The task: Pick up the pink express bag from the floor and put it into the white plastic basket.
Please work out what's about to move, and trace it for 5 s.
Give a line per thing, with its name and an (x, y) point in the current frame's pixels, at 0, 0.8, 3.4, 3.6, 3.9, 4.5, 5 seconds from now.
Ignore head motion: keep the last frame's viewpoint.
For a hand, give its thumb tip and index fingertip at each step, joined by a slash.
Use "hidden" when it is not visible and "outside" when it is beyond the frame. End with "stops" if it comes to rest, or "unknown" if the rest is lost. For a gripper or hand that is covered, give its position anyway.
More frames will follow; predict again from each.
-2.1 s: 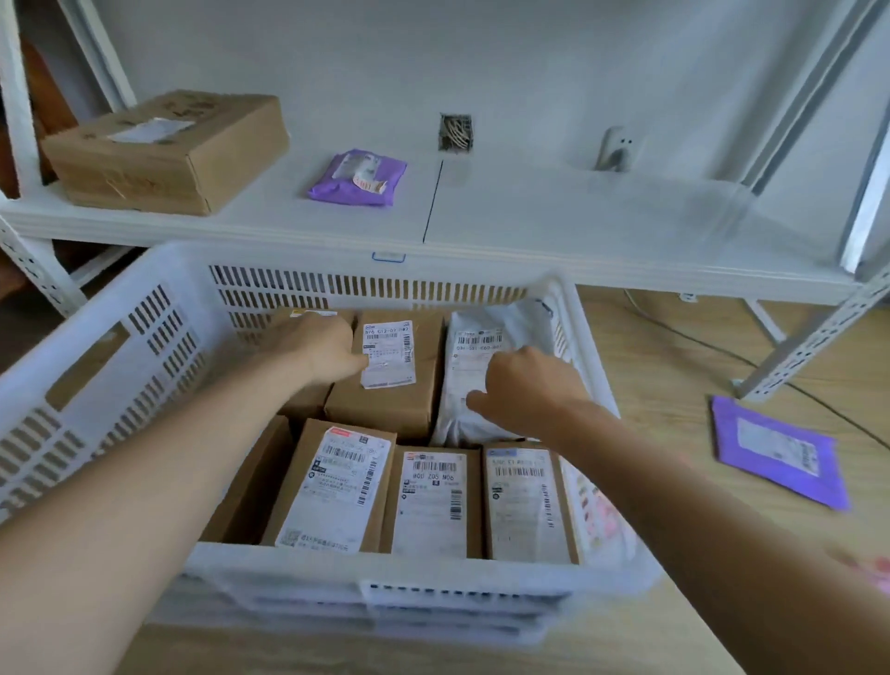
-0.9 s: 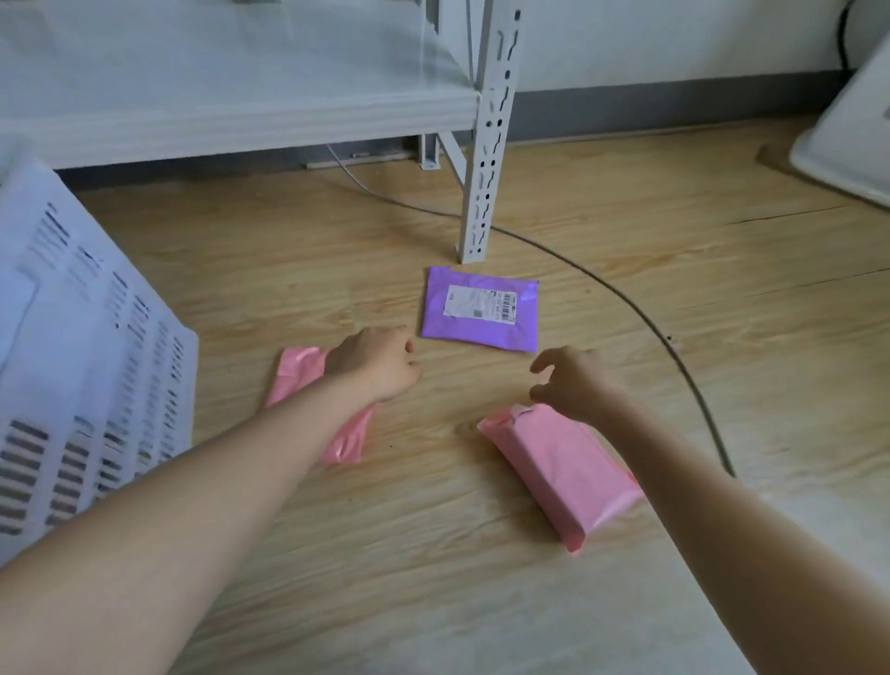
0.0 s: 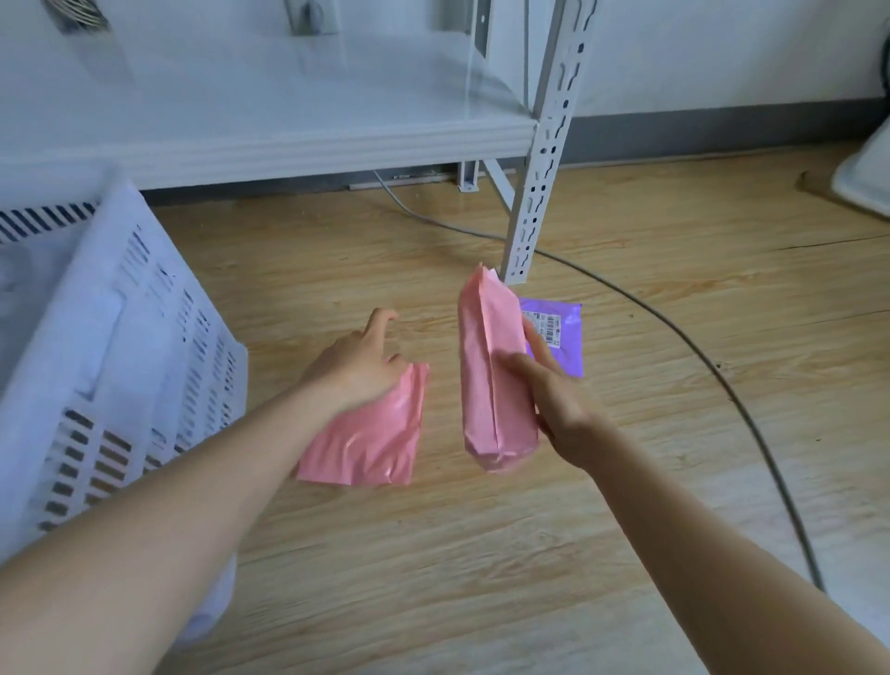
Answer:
thick pink express bag: (495, 369) outside hidden outside outside stops
left hand: (404, 350)/(396, 310) outside unknown
right hand: (496, 351)/(509, 304) outside unknown

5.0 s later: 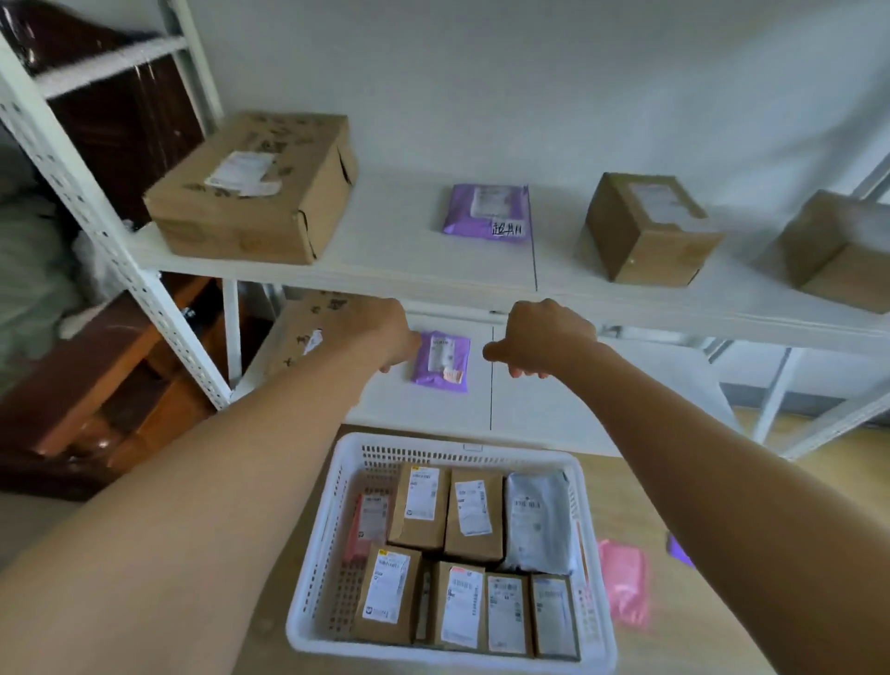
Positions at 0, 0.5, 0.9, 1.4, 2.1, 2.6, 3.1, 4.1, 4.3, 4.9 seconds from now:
flat pink express bag: (623, 580) (623, 580) (623, 580) (623, 580) (623, 580) (623, 580) (623, 580) (629, 584) (637, 581) (711, 547)
left hand: (411, 329)/(387, 343) (425, 128)/(378, 149) (480, 17)/(313, 43) unknown
right hand: (487, 349)/(516, 365) (725, 173)/(859, 194) unknown

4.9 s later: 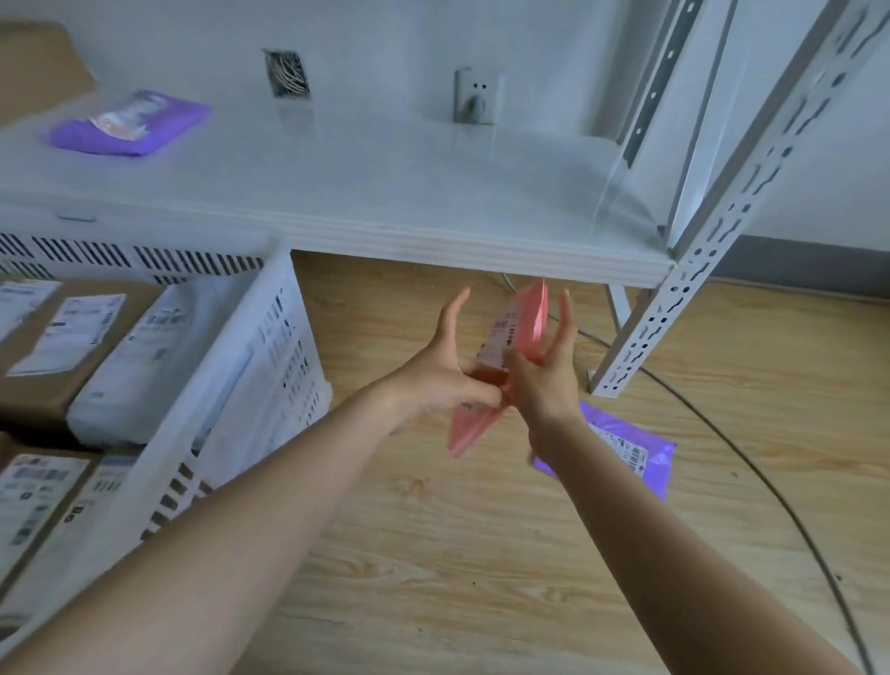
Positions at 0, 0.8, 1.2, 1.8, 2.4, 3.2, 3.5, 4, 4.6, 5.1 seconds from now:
flat pink express bag: (501, 365) outside hidden hidden outside (40, 352) outside outside stops
left hand: (499, 401)/(469, 290) outside unknown
right hand: (507, 353)/(557, 283) outside unknown

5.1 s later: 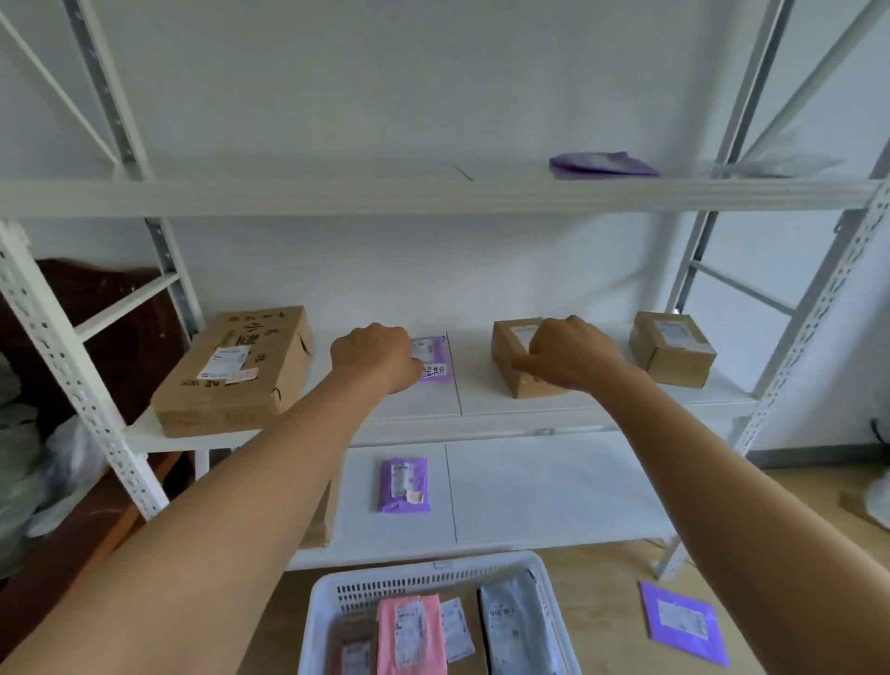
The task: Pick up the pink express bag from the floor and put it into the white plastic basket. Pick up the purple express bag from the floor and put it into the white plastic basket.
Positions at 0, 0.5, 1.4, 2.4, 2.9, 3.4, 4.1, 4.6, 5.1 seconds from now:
flat purple express bag: (683, 622) (683, 622) (683, 622) (678, 624) (681, 633) (714, 582) (773, 459) (804, 464) (608, 506)
left hand: (413, 356)/(391, 365) (617, 402)/(591, 400) (727, 427)/(716, 430) (655, 594)/(647, 585) (669, 628)/(665, 613) (702, 581)/(688, 552) (772, 440)/(772, 411) (798, 461)/(815, 425) (591, 537)/(609, 490)
right hand: (514, 356)/(541, 367) (769, 410)/(795, 430) (824, 439)/(845, 451) (718, 608)/(704, 596) (722, 641)/(709, 624) (770, 580)/(754, 560) (872, 439)/(840, 414) outside/(887, 429) (701, 549)/(670, 500)

